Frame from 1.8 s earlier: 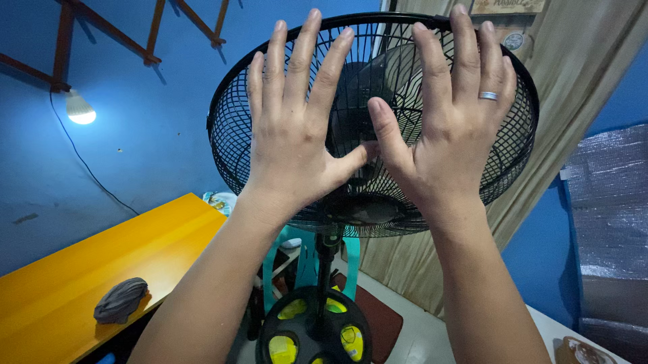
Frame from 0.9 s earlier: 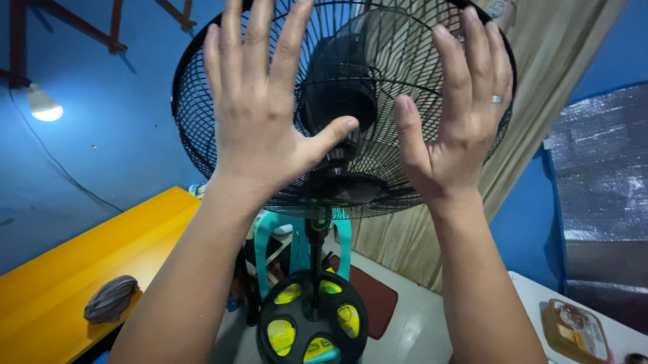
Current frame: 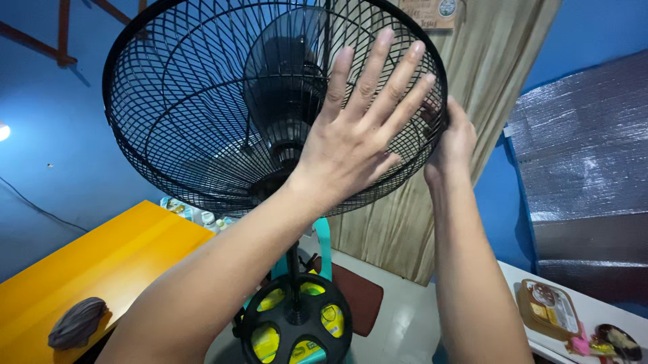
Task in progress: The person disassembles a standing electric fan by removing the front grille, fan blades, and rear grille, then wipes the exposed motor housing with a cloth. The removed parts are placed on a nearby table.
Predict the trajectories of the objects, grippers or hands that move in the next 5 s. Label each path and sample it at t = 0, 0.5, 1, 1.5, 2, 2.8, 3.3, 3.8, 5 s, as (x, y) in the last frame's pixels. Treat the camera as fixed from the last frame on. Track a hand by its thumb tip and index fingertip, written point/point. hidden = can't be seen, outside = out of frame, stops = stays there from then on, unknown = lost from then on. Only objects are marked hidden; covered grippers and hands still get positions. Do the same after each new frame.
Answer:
left hand: (395, 157)/(425, 76) (393, 156)/(427, 76) (397, 156)/(427, 76) (393, 149)/(422, 71) (397, 151)/(429, 73) (418, 130)/(428, 50) (418, 128)/(425, 53) (416, 124)/(421, 48) (421, 71)/(464, 21)
right hand: (452, 99)/(438, 95) (455, 98)/(430, 93) (446, 103)/(437, 105) (447, 102)/(441, 123) (448, 106)/(436, 123) (445, 98)/(434, 106) (451, 98)/(454, 121) (446, 113)/(435, 129) (423, 75)/(456, 32)

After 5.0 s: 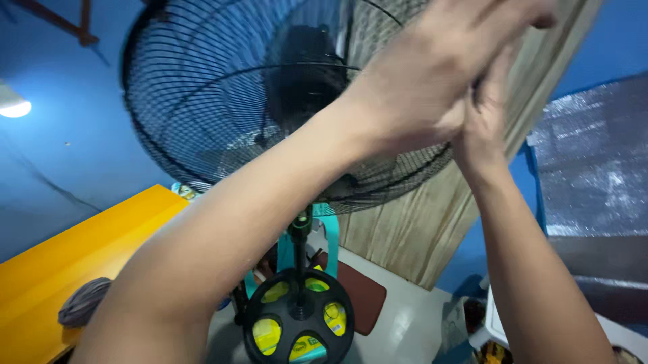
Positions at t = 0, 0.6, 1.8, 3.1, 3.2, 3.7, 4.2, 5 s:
black wire front fan grille: (309, 106) (300, 117) (316, 112) (318, 116) (317, 115) (305, 104) (329, 130) (343, 115)
left hand: (464, 68)/(527, 12) (213, 82)/(164, 14) (139, 106)/(146, 102) (136, 108)/(114, 89) (133, 108)/(116, 92) (206, 195)/(157, 164) (219, 190)/(183, 168) (208, 196)/(241, 186)
right hand: (461, 72)/(502, 26) (236, 92)/(189, 28) (148, 110)/(134, 43) (147, 120)/(129, 47) (145, 121)/(127, 48) (146, 111)/(119, 45) (229, 259)/(228, 255) (284, 215)/(268, 197)

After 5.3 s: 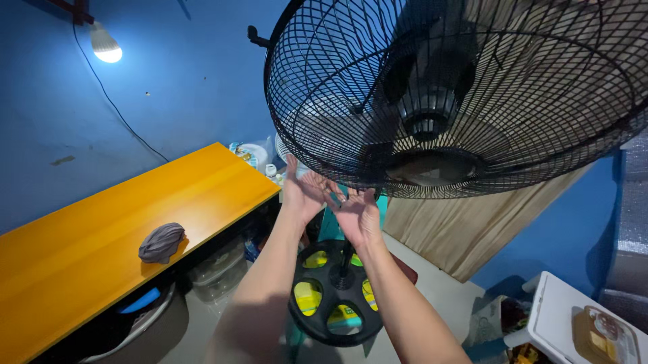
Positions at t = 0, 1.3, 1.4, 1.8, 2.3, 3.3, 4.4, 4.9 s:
black wire front fan grille: (446, 93) (444, 102) (444, 103) (439, 113) (409, 109) (399, 104) (419, 101) (399, 116)
left hand: (290, 155)/(328, 165) (293, 156)/(304, 158) (294, 157)/(304, 156) (345, 189)/(325, 162) (322, 173)/(332, 161) (343, 177)/(343, 164) (333, 178)/(324, 166) (318, 187)/(325, 174)
right hand: (372, 187)/(353, 168) (374, 192)/(355, 174) (373, 192)/(354, 175) (374, 193)/(365, 183) (471, 200)/(454, 182) (443, 183)/(436, 180) (528, 202)/(512, 175) (513, 214)/(499, 189)

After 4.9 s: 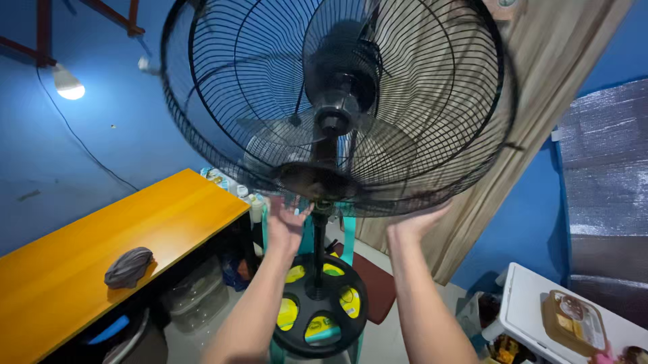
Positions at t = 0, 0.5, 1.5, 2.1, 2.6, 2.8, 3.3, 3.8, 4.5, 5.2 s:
black wire front fan grille: (332, 121) (214, 181) (153, 238) (154, 214) (159, 220) (160, 222) (162, 221) (143, 216) stops
gray cloth: (129, 268) (129, 268) (129, 268) (136, 265) (67, 294) (57, 289) stops
left hand: (273, 194)/(282, 182) (195, 239)/(218, 220) (110, 262)/(120, 253) (151, 277)/(150, 262) (98, 307)/(90, 295) (95, 280)/(87, 274) (168, 275)/(163, 269) (192, 207)/(186, 196) (318, 149)/(296, 99) (320, 129)/(310, 97)
right hand: (452, 200)/(439, 179) (350, 234)/(328, 231) (237, 255)/(223, 261) (212, 242)/(207, 242) (209, 249)/(208, 247) (207, 253)/(206, 247) (218, 250)/(219, 253) (225, 227)/(228, 219) (313, 146)/(339, 150) (318, 125)/(348, 142)

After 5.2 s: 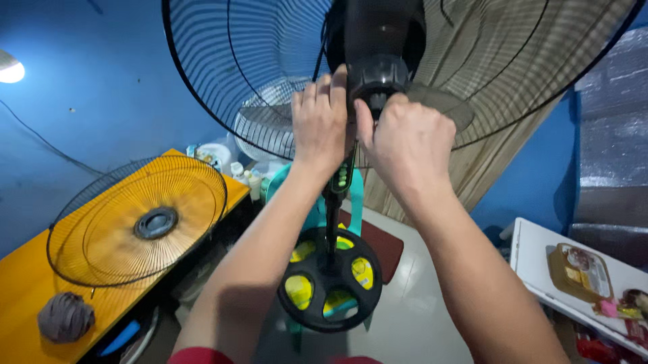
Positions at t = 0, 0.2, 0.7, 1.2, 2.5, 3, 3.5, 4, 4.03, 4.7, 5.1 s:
left hand: (350, 105)/(340, 65) (349, 115)/(340, 71) (348, 112)/(340, 69) (339, 108)/(346, 62) (343, 126)/(341, 70) (344, 125)/(343, 65) (343, 124)/(343, 62) (343, 126)/(346, 62) (344, 126)/(345, 62) (346, 123)/(344, 62) (341, 121)/(345, 60)
right hand: (357, 103)/(394, 122) (357, 104)/(394, 123) (354, 106)/(393, 125) (360, 106)/(391, 127) (367, 115)/(380, 98) (367, 124)/(388, 101) (365, 113)/(387, 95) (384, 93)/(402, 100) (376, 103)/(397, 100) (362, 110)/(392, 84) (369, 108)/(396, 115)

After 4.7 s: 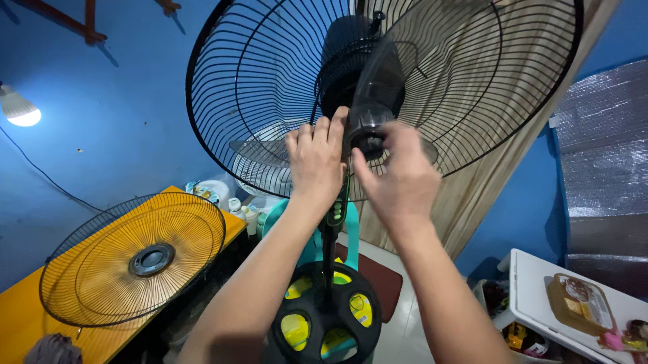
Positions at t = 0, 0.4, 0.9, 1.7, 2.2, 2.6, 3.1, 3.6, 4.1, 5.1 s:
right hand: (358, 151)/(383, 129) (364, 149)/(388, 154) (361, 147)/(375, 142) (370, 142)/(382, 149) (354, 155)/(381, 143) (387, 146)/(367, 164) (357, 152)/(384, 147) (354, 153)/(375, 141) (371, 147)/(376, 167) (351, 157)/(370, 145)

